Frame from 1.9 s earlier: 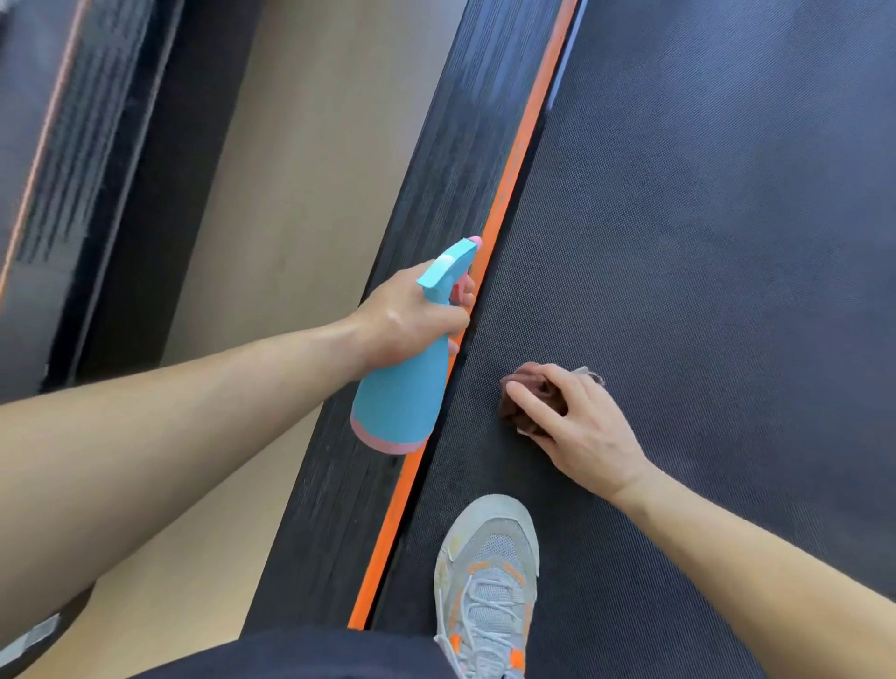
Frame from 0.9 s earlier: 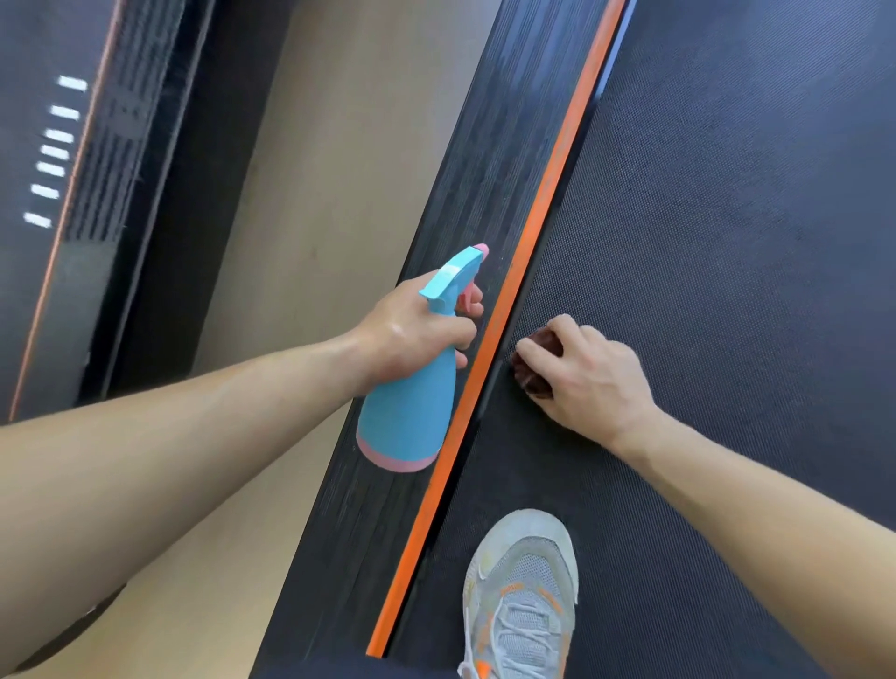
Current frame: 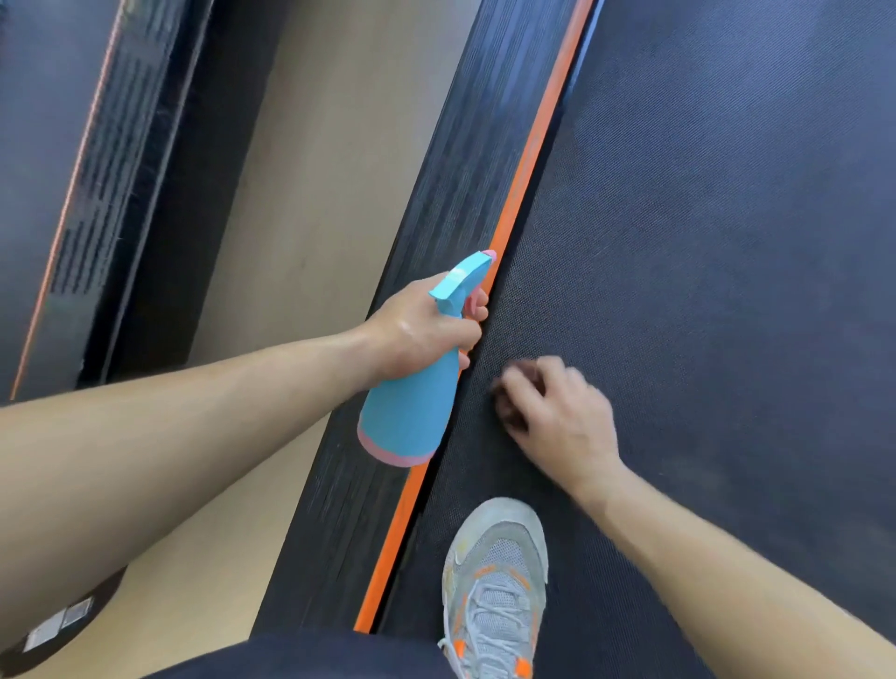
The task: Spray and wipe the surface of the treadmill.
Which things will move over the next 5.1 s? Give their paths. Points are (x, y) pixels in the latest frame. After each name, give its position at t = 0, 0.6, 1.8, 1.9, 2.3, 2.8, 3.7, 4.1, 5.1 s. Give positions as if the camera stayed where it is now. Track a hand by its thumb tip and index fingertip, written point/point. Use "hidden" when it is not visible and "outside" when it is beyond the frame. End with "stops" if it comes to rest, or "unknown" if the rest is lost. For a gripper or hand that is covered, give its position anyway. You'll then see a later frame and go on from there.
blue spray bottle with pink trim: (419, 379) (491, 368) (464, 354) (453, 354) (382, 394) (358, 430) (536, 351) (579, 389) outside
brown cleaning cloth: (521, 392) (631, 395) (531, 328) (535, 290) (504, 352) (516, 331) (782, 372) (819, 414) outside
left hand: (464, 341)/(483, 309) (552, 334)/(575, 293) (514, 320)/(530, 288) (500, 319)/(514, 286) (428, 358)/(449, 314) (402, 390)/(418, 350) (595, 326)/(628, 285) (635, 366)/(664, 331) outside
right hand: (510, 404)/(519, 375) (622, 411)/(630, 373) (522, 342)/(531, 312) (524, 304)/(538, 285) (503, 365)/(506, 338) (507, 350)/(511, 322) (751, 372)/(786, 346) (787, 416)/(822, 385) (788, 672)/(824, 625)

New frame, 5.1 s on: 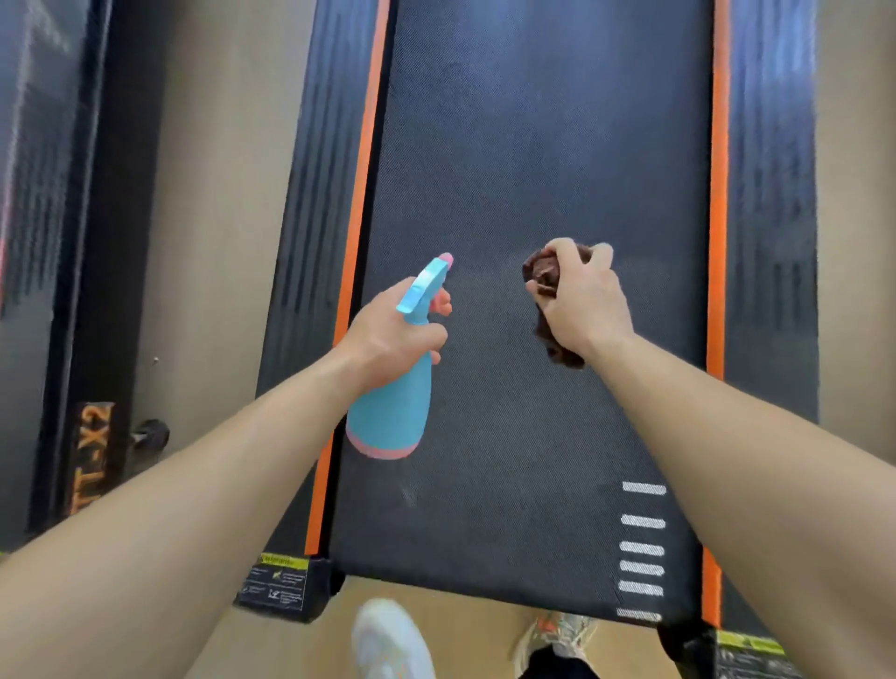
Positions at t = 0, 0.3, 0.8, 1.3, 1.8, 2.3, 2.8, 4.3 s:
blue spray bottle with pink trim: (398, 378) (404, 456) (463, 457) (533, 402) (525, 397) (502, 374) (505, 378) (516, 386)
brown cleaning cloth: (553, 287) (534, 367) (618, 393) (643, 373) (635, 330) (612, 285) (604, 309) (653, 289)
left hand: (440, 340)/(458, 287) (435, 420)/(450, 380) (503, 436)/(523, 402) (580, 391)/(586, 369) (566, 381)/(570, 367) (540, 352)/(552, 333) (543, 354)/(556, 335) (555, 369)/(582, 340)
right hand: (535, 280)/(548, 255) (515, 362)/(529, 339) (601, 392)/(615, 368) (619, 379)/(648, 360) (615, 338)/(638, 312) (595, 293)/(611, 270) (589, 317)/(603, 293) (634, 297)/(660, 279)

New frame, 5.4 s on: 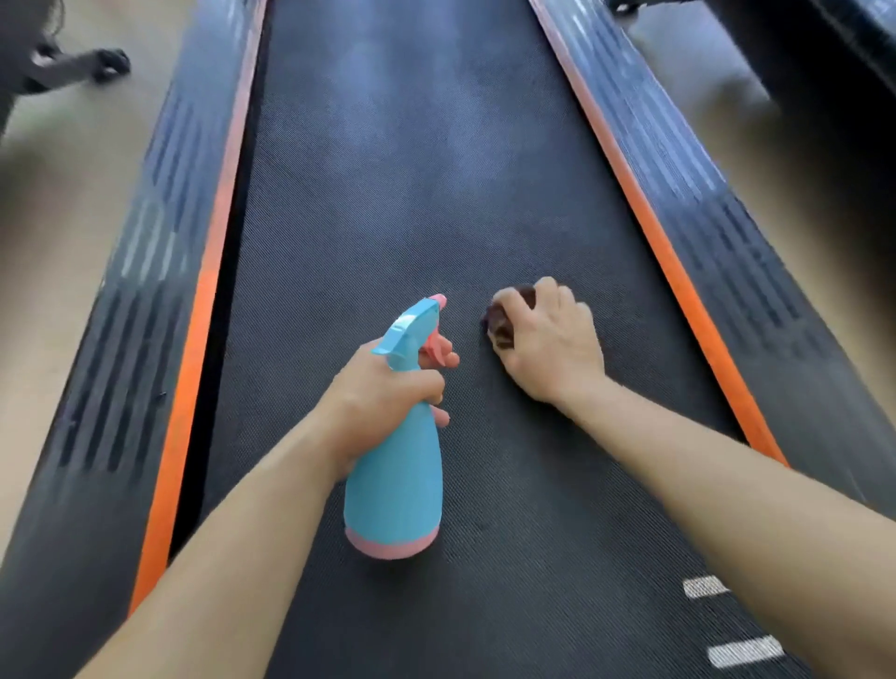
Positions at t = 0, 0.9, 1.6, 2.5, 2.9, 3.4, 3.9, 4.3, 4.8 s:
blue spray bottle with pink trim: (399, 445) (337, 451) (231, 528) (200, 531) (192, 536) (180, 548) (143, 555) (50, 618) (38, 637)
brown cleaning cloth: (510, 315) (476, 266) (408, 403) (337, 372) (330, 323) (311, 359) (302, 369) (262, 361) (228, 391)
left hand: (441, 395)/(461, 346) (384, 394)/(402, 327) (290, 463)/(311, 369) (246, 457)/(262, 415) (229, 464)/(256, 407) (213, 479)/(249, 422) (179, 489)/(209, 421) (102, 524)/(100, 455) (60, 557)/(104, 485)
right hand: (497, 331)/(506, 299) (460, 283)/(470, 257) (401, 427)/(397, 391) (326, 389)/(332, 357) (316, 345)/(325, 312) (302, 383)/(305, 348) (292, 393)/(296, 358) (253, 384)/(255, 351) (217, 414)/(225, 382)

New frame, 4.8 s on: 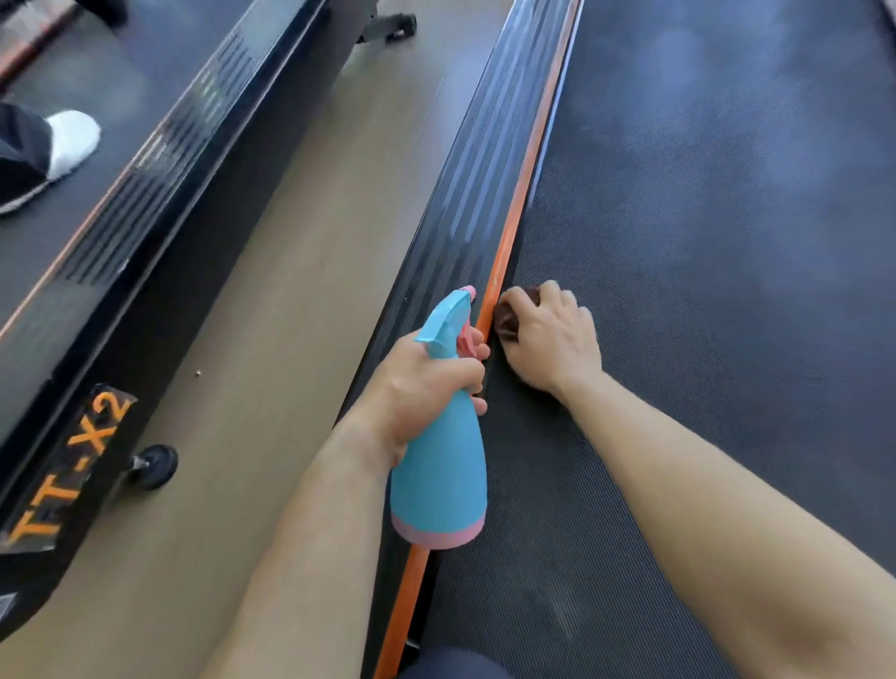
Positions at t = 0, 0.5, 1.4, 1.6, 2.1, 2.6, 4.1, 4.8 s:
blue spray bottle with pink trim: (442, 434) (431, 438) (434, 442) (445, 456) (511, 465) (611, 495) (708, 520) (717, 526)
brown cleaning cloth: (517, 314) (516, 333) (518, 424) (529, 371) (662, 413) (727, 430) (835, 549) (866, 490)
left hand: (479, 384)/(492, 346) (465, 386)/(482, 353) (468, 388)/(486, 352) (488, 403)/(502, 361) (562, 420)/(598, 356) (680, 466)/(701, 420) (796, 515)/(818, 475) (796, 513)/(873, 464)
right hand: (504, 329)/(514, 306) (506, 347)/(515, 322) (509, 450)/(511, 410) (517, 389)/(526, 356) (650, 431)/(655, 395) (711, 438)/(727, 405) (805, 554)/(818, 519) (834, 490)/(864, 463)

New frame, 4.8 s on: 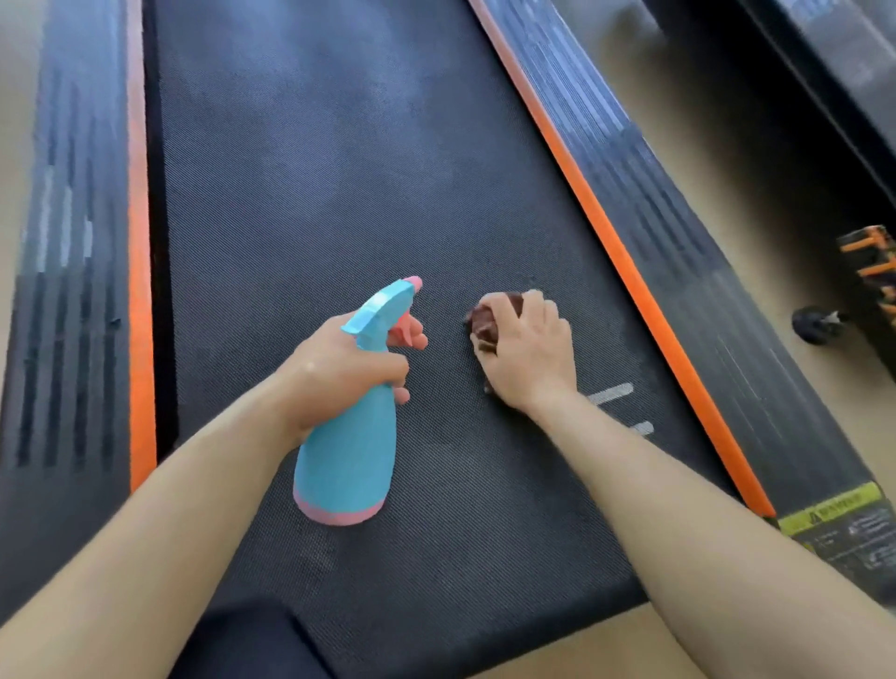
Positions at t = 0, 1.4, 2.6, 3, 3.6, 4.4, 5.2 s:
blue spray bottle with pink trim: (354, 417) (447, 428) (454, 432) (461, 433) (446, 423) (403, 428) (415, 428)
brown cleaning cloth: (494, 323) (584, 311) (602, 309) (602, 312) (566, 266) (505, 362) (525, 364)
left hand: (405, 374)/(433, 312) (503, 397)/(524, 350) (513, 403)/(532, 363) (518, 405)/(536, 366) (497, 392)/(511, 360) (456, 395)/(469, 350) (468, 394)/(482, 364)
right hand: (477, 334)/(488, 305) (580, 333)/(590, 306) (595, 323)/(617, 319) (596, 324)/(616, 318) (556, 277)/(575, 266) (494, 374)/(510, 348) (512, 367)/(529, 346)

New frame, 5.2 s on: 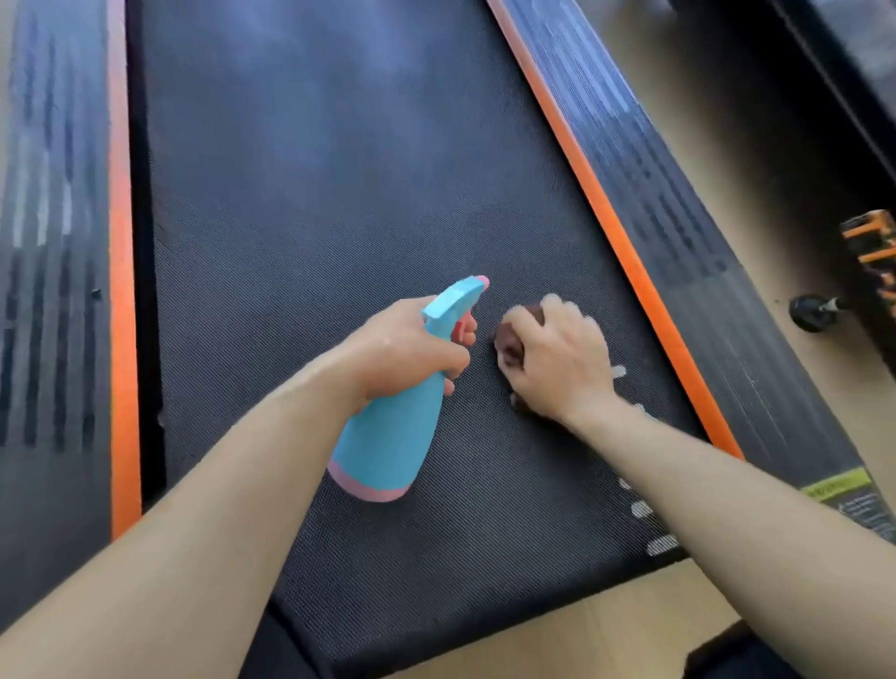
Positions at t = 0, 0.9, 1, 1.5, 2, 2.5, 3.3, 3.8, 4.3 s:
blue spray bottle with pink trim: (400, 405) (407, 410) (414, 409) (420, 420) (417, 414) (416, 397) (496, 607) outside (546, 654)
brown cleaning cloth: (517, 344) (596, 378) (616, 428) (633, 403) (581, 380) (556, 303) (613, 508) (685, 592) (613, 393)
left hand: (455, 371)/(471, 342) (466, 382)/(486, 347) (473, 384)/(494, 346) (484, 398)/(509, 363) (481, 390)/(503, 353) (474, 363)/(492, 334) (559, 558)/(560, 511) (631, 675)/(636, 636) (627, 610)/(620, 558)
right hand: (502, 347)/(520, 326) (581, 382)/(596, 362) (600, 431)/(615, 413) (630, 406)/(643, 394) (572, 394)/(588, 374) (550, 315)/(561, 298) (597, 515)/(618, 485) (675, 568)/(695, 545) (605, 400)/(614, 374)

